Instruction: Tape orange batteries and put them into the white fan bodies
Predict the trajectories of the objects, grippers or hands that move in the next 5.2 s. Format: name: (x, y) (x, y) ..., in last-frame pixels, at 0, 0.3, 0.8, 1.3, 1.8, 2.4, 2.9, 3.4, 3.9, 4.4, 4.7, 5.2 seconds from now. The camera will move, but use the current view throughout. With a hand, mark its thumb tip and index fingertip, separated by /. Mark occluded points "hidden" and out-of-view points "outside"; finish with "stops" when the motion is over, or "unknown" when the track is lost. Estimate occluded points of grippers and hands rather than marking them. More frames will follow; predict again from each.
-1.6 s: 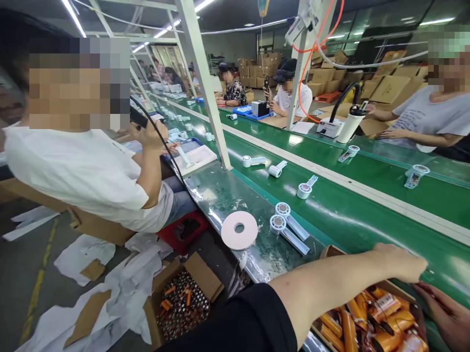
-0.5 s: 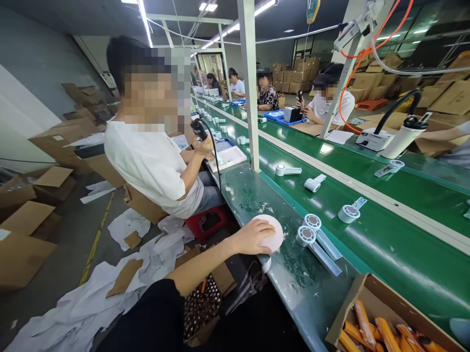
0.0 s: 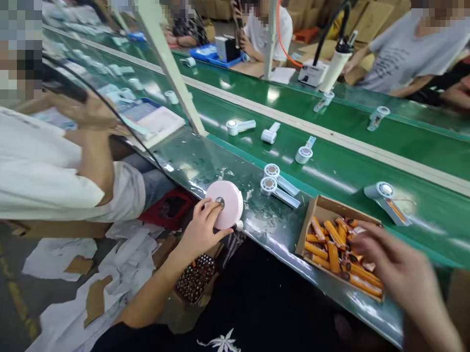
white tape roll: (224, 204) (215, 200) (272, 212) (274, 220) (275, 215) (233, 205) (228, 200) (228, 200) (228, 200) (228, 200) (224, 207) (214, 199)
orange battery: hidden hidden (316, 221) (327, 233) (316, 230) outside (467, 238) (351, 182) (344, 184) (356, 190) (365, 194) (412, 210)
white fan body: (305, 151) (305, 151) (305, 151) (305, 151) (305, 151) (305, 151) (366, 163) (354, 185) (361, 186) (365, 186) (369, 189) (417, 202)
left hand: (230, 225)/(226, 206) (228, 222)/(229, 212) (263, 228)/(278, 221) (264, 230)/(281, 227) (265, 226)/(287, 224) (240, 227)/(245, 207) (339, 177)/(338, 170) (345, 176)/(341, 177) (349, 178)/(348, 179) (339, 180)/(344, 172) (220, 222)/(227, 208) unknown
right hand: (356, 232)/(348, 221) (240, 272)/(240, 277) (317, 219)/(320, 216) (338, 242)/(338, 231) (316, 243)/(320, 220) outside outside (350, 184)/(351, 177) (342, 189)/(340, 187) (353, 194)/(353, 190) (363, 197)/(362, 187) (236, 281)/(240, 278)

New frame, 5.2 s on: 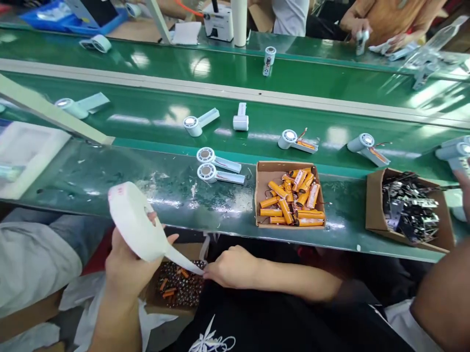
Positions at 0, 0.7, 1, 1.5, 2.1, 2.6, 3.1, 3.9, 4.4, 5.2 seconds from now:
white tape roll: (137, 222) (230, 208) (233, 206) (240, 213) (162, 206) (162, 206) (162, 206) (162, 206) (162, 206) (188, 198)
orange battery: hidden (283, 190) (270, 204) (288, 183) (360, 169) (383, 207) (341, 139) hidden hidden (310, 144)
white fan body: (241, 118) (241, 118) (241, 118) (241, 118) (241, 118) (266, 107) (281, 138) (281, 137) (281, 137) (299, 138)
right hand: (202, 287)/(209, 279) (276, 201)/(284, 167) (262, 218)/(263, 190) (285, 183)/(300, 171) (328, 180)/(341, 164) (353, 205)/(359, 191) (315, 148)/(319, 132) (281, 148)/(280, 142) (285, 147)/(286, 147) (203, 268)/(209, 265)

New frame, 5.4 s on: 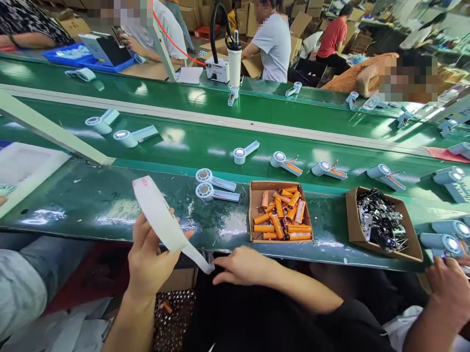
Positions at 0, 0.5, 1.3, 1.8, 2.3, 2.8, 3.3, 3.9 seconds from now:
white tape roll: (159, 214) (216, 209) (220, 209) (222, 211) (233, 204) (245, 236) (184, 223) (184, 223)
orange battery: hidden hidden (272, 203) (261, 210) (269, 204) (304, 185) (329, 198) (306, 165)
white fan body: (245, 153) (245, 153) (245, 153) (245, 153) (245, 153) (245, 153) (245, 153) (286, 165)
left hand: (183, 228)/(174, 215) (203, 230)/(215, 214) (209, 228)/(224, 214) (210, 227)/(227, 215) (222, 218)/(236, 212) (246, 251)/(244, 234) (269, 167)/(268, 164) (270, 170)/(273, 169)
right hand: (211, 280)/(213, 271) (266, 199)/(257, 202) (265, 209)/(261, 193) (258, 217)/(253, 200) (263, 210)/(262, 209) (317, 183)/(317, 177) (332, 199)/(341, 193) (312, 164)/(315, 158)

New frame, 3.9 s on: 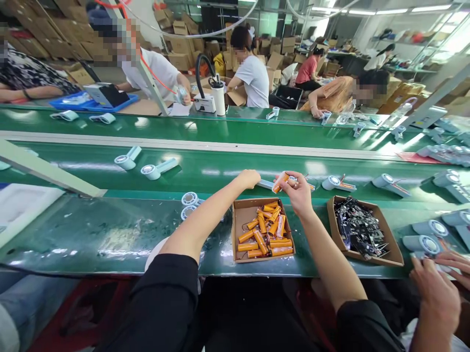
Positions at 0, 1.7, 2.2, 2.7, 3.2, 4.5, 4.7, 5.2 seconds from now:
white tape roll: (156, 254) (156, 254) (175, 255) (185, 239) (207, 239) (176, 254) stops
orange battery: (280, 182) hidden (292, 194) stops
orange battery: hidden hidden hidden (248, 237) (247, 215) (258, 248) (254, 259) (246, 260)
white fan body: (262, 183) (279, 180) (283, 191) stops
right hand: (281, 181)/(286, 174) (283, 181)/(284, 181) outside/(200, 327) (244, 240)/(243, 232) (254, 209)/(245, 203) (260, 255)/(259, 236) (255, 265)/(255, 246) (266, 255)/(265, 251)

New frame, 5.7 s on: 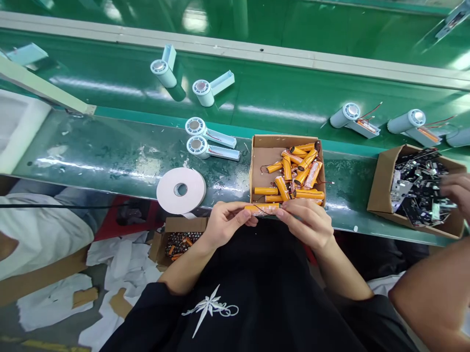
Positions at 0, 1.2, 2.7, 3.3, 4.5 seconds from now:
white tape roll: (181, 190) (181, 190) (182, 190) (226, 208) (163, 193)
orange battery: (262, 208) (264, 217) (299, 198) (273, 204) (400, 164)
left hand: (254, 212)/(260, 209) (254, 216)/(261, 216) (184, 216)/(178, 191) (201, 220)/(226, 220) (178, 212)/(169, 195)
right hand: (283, 214)/(273, 215) (277, 235)/(272, 225) (304, 198)/(307, 184) (267, 201)/(264, 189) (404, 160)/(433, 151)

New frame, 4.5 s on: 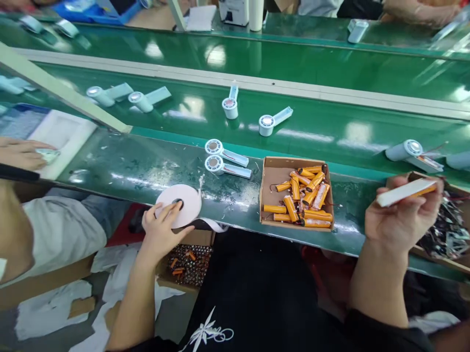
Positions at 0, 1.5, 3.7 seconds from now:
white tape roll: (178, 205) (162, 207) (207, 210)
orange battery: (408, 192) (293, 138) (332, 142)
white fan body: (273, 121) (293, 136) (319, 138)
left hand: (191, 224)/(185, 207) (290, 129)/(290, 132) (226, 228)/(207, 216)
right hand: (410, 189)/(437, 182) (288, 144)/(290, 137) (268, 211)/(269, 206)

